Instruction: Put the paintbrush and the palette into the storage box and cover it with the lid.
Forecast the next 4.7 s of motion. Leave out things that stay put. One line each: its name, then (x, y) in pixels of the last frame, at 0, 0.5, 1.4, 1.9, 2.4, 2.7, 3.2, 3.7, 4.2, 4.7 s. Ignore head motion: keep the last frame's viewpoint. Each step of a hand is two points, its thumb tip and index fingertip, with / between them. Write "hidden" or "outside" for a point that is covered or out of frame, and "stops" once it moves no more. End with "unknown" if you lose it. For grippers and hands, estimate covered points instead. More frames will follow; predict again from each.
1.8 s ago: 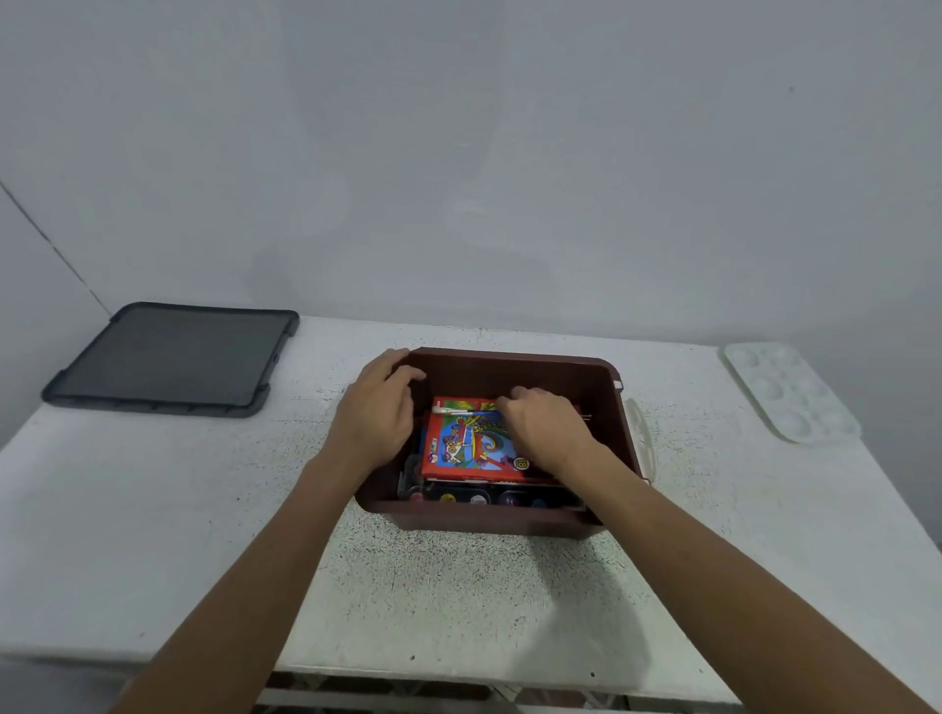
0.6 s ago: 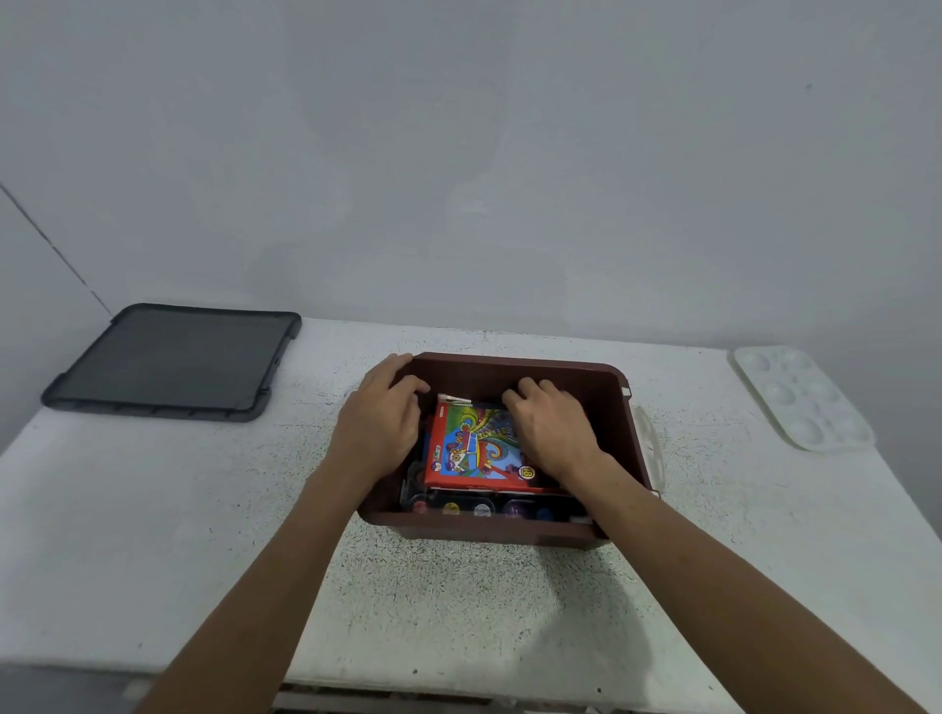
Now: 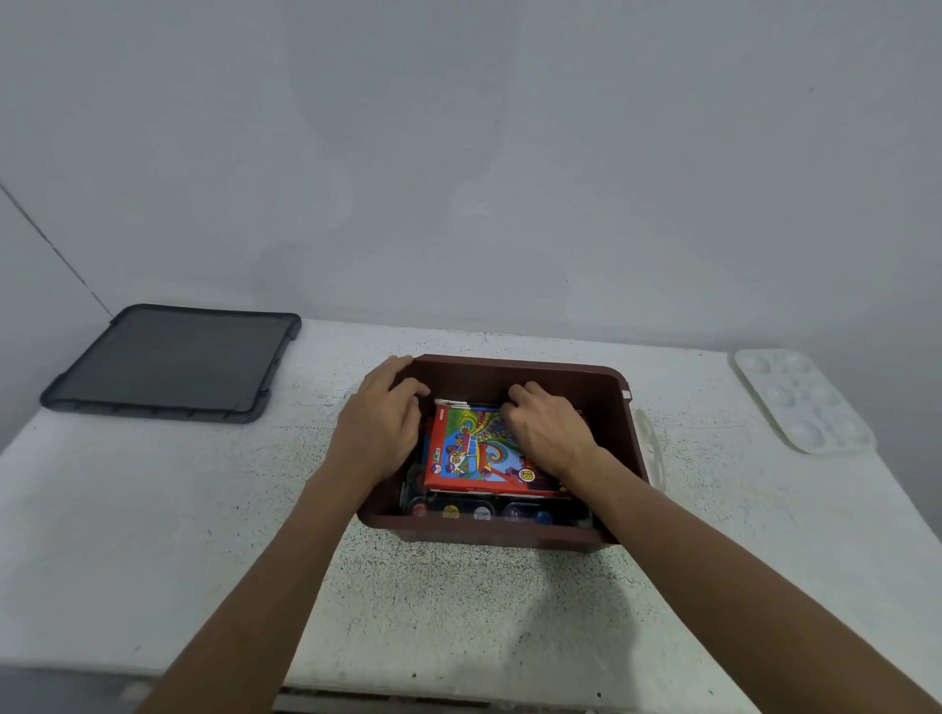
white paint palette: (802, 400) (802, 400) (802, 400) (802, 400) (802, 400) (802, 400) (812, 399) (814, 388) (726, 313) (540, 341)
left hand: (408, 402)/(420, 396) (409, 402)/(420, 397) (412, 401)/(421, 398) (508, 388)/(512, 380) (751, 375)/(761, 376) (774, 402)/(768, 396) (803, 423)/(764, 407) (775, 406)/(757, 392) (660, 303)/(632, 284) (461, 321)/(458, 306)
right hand: (507, 418)/(507, 407) (502, 426)/(500, 399) (511, 419)/(512, 406) (609, 369)/(602, 377) (829, 378)/(810, 383) (873, 401)/(861, 396) (867, 440)/(878, 422) (872, 419)/(864, 408) (785, 354)/(773, 326) (616, 341)/(595, 333)

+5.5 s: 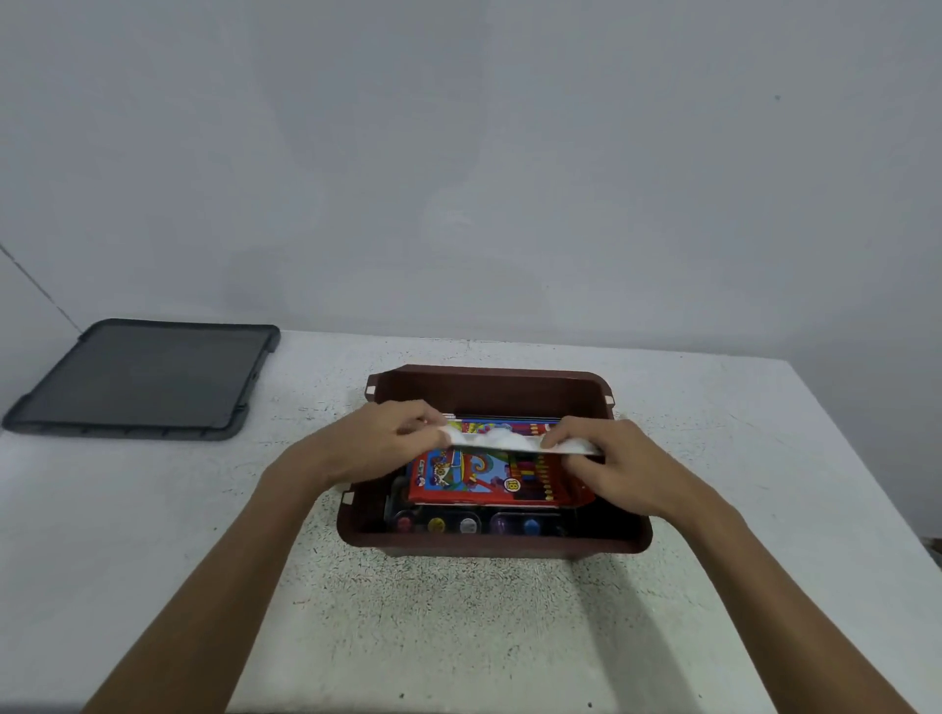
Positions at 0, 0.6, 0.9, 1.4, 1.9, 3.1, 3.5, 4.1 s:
white paint palette: (503, 440) (495, 448) (493, 460) (492, 461) (482, 462) stops
gray plastic lid: (149, 378) (149, 378) (149, 378) (149, 378) (149, 378) (189, 393) (215, 327) (432, 257)
left hand: (450, 433)/(451, 429) (454, 480)/(451, 445) (453, 505)/(443, 442) (462, 461)/(443, 426) (310, 390)/(311, 381) (22, 414)/(19, 431) (24, 396)/(50, 385) (237, 292)/(272, 304)
right hand: (563, 451)/(539, 450) (558, 482)/(532, 466) (529, 499)/(524, 468) (524, 466)/(521, 445) (410, 385)/(400, 371) (246, 402)/(260, 400) (290, 326)/(280, 317) (567, 287)/(537, 314)

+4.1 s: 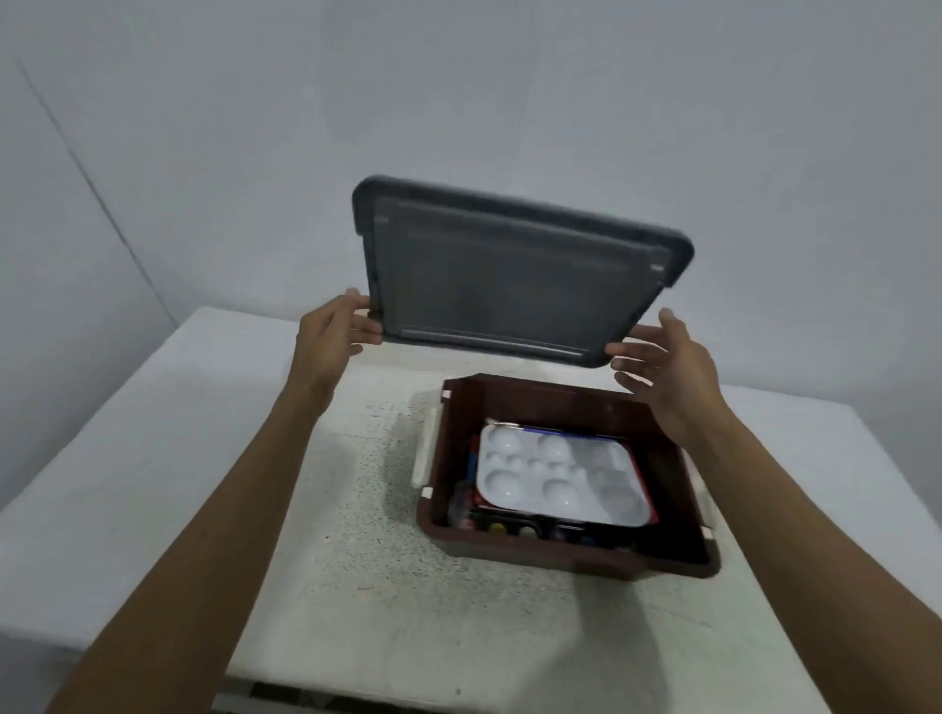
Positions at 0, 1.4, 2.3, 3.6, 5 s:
gray plastic lid: (512, 274) (566, 466) (560, 469) (554, 468) (569, 470)
left hand: (348, 291)/(375, 305) (453, 406)/(444, 382) (603, 439)/(600, 386) (603, 442)/(598, 398) (471, 411)/(461, 356)
right hand: (655, 313)/(622, 336) (691, 454)/(689, 452) (686, 460)/(693, 430) (688, 462)/(695, 436) (489, 415)/(507, 368)

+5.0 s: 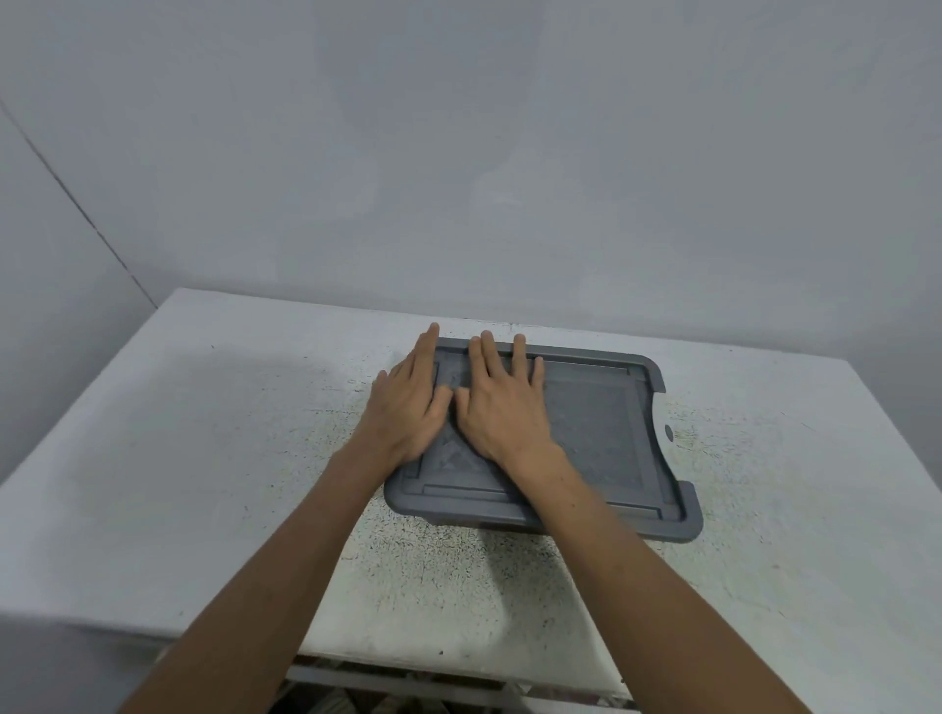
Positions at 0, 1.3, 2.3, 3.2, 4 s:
gray plastic lid: (542, 436) (542, 434) (537, 433) (547, 306) (547, 304)
brown storage box: (539, 468) (539, 468) (537, 464) (546, 340) (545, 339)
left hand: (439, 381)/(429, 326) (422, 396)/(403, 369) (545, 524)/(506, 430) (546, 361)/(522, 302) (550, 354)/(518, 308)
right hand: (460, 385)/(478, 336) (463, 382)/(479, 336) (565, 524)/(591, 448) (564, 359)/(586, 318) (568, 355)/(588, 322)

